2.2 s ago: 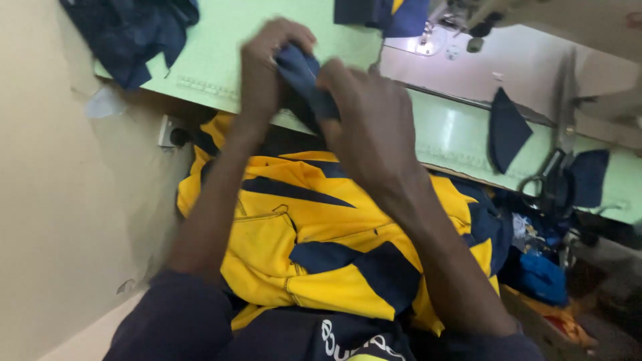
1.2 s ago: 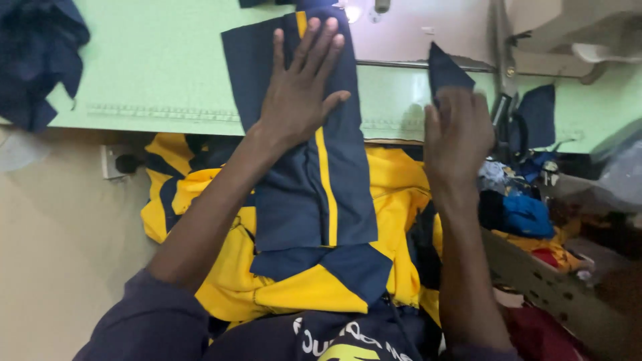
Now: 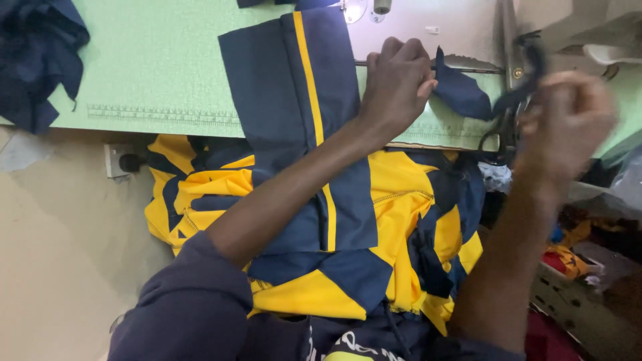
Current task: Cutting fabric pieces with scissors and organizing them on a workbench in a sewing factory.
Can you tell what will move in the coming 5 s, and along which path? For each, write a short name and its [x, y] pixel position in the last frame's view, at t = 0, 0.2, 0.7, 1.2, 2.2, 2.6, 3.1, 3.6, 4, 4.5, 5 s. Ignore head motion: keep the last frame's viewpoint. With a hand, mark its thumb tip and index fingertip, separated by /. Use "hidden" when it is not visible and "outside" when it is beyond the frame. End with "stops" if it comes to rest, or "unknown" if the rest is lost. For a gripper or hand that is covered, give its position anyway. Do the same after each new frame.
navy fabric panel with yellow stripe: [301, 125] [301, 125] [301, 125] [293, 127] [297, 128] [297, 127] [290, 114] [280, 103] [282, 101] [273, 75] [283, 47]
small navy triangular fabric piece: [524, 80] [559, 67] [355, 106] [327, 44] [335, 44] [334, 47] hidden hidden hidden hidden hidden
small navy triangular fabric piece: [460, 92] [450, 96] [439, 80] stops
left hand: [437, 82]/[430, 87] [441, 75]/[428, 70] [348, 110]/[353, 98] [328, 30]/[327, 16] [327, 38]/[332, 23] [346, 71]/[341, 29] [342, 57]/[338, 13] [339, 45]/[341, 23] [337, 49]/[338, 21] [330, 21]/[335, 9] outside
right hand: [557, 74]/[550, 77] [575, 83]/[585, 97] [368, 105]/[376, 95] [352, 79]/[347, 75] [347, 77]/[348, 67] [357, 39]/[351, 20] [407, 24]/[403, 13] [559, 82]/[555, 104] [389, 107]/[392, 77] [318, 129]/[318, 111] [334, 83]/[336, 76]

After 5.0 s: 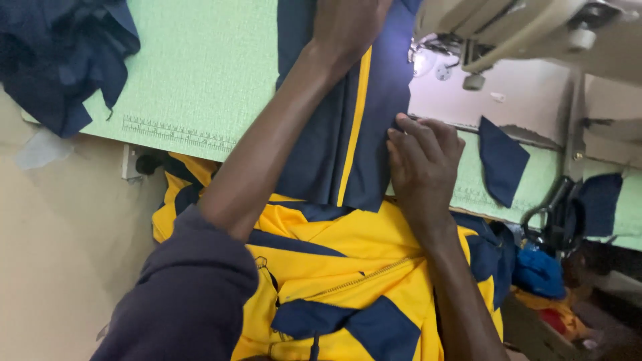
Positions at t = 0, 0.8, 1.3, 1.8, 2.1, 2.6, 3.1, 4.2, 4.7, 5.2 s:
navy fabric panel with yellow stripe: [346, 100] [341, 75] [341, 75] [335, 75] [331, 71] [332, 71] [335, 60] [345, 66] [316, 76] [322, 88]
small navy triangular fabric piece: [502, 161] [502, 161] [502, 161] [502, 161] [502, 161] [502, 161] [502, 161] [418, 162] [403, 115] [401, 118]
small white label: hidden [425, 113] [411, 124] [409, 88] [398, 79] [404, 83] [408, 58] hidden hidden hidden
left hand: [403, 31]/outside [432, 118]/[442, 97] [410, 123]/[403, 124] [387, 88]/[398, 77] [387, 109]/[394, 91] [367, 106]/[401, 89] [379, 87]/[404, 68] [415, 139]/[414, 156] [404, 78]/[403, 78] [402, 94]/[410, 64]
right hand: [386, 138]/[388, 131] [438, 123]/[432, 117] [407, 126]/[416, 126] [426, 86]/[419, 98] [414, 75]/[408, 78] [417, 91]/[413, 78] [416, 88]/[414, 67] [446, 162]/[469, 143] [406, 131]/[410, 132] [413, 133]/[414, 140]

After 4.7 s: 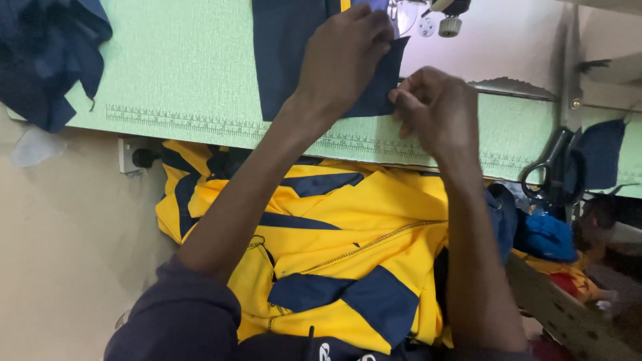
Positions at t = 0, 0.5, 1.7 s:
navy fabric panel with yellow stripe: [296, 45] [303, 59] [308, 41]
left hand: [387, 39]/[386, 39] [388, 57]/[391, 21] [383, 89]/[390, 52]
right hand: [394, 95]/[398, 96] [402, 98]/[404, 105] [411, 51]/[402, 30]

